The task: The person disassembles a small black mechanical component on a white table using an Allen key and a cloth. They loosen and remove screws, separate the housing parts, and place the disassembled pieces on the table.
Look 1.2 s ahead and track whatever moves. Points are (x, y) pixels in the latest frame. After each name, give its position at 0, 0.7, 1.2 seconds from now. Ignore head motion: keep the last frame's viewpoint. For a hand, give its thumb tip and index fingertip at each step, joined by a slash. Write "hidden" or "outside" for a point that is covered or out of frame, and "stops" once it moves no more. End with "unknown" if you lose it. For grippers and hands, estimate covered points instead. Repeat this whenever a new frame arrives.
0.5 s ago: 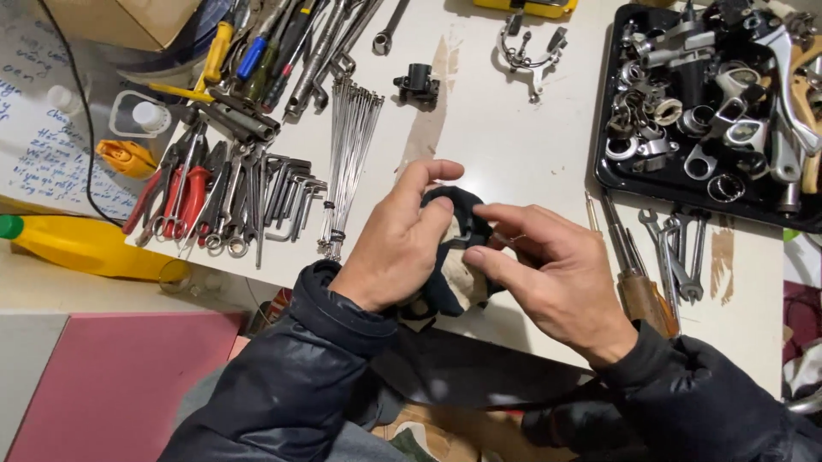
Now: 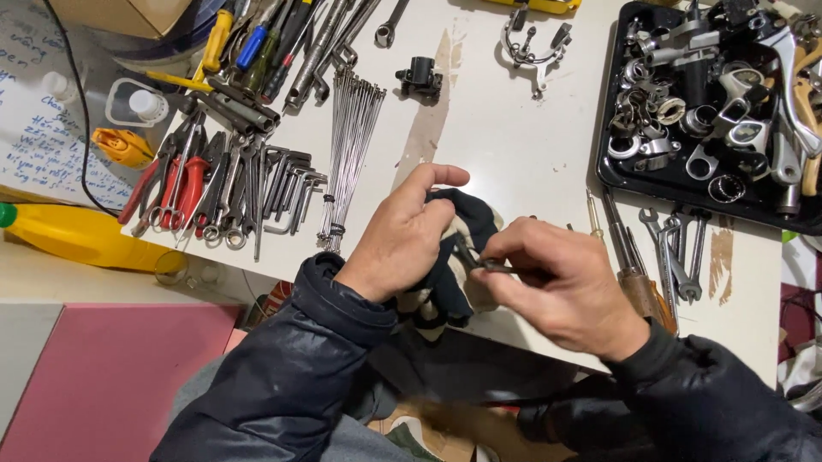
beige and black cloth: (452, 263) (374, 229) (383, 233)
small dark metal lever arm: (485, 263) (561, 196) (557, 198)
left hand: (441, 205)/(464, 183) (432, 228)/(424, 201) (490, 289)/(464, 268)
right hand: (480, 274)/(489, 267) (570, 209)/(562, 197) (555, 233)/(541, 222)

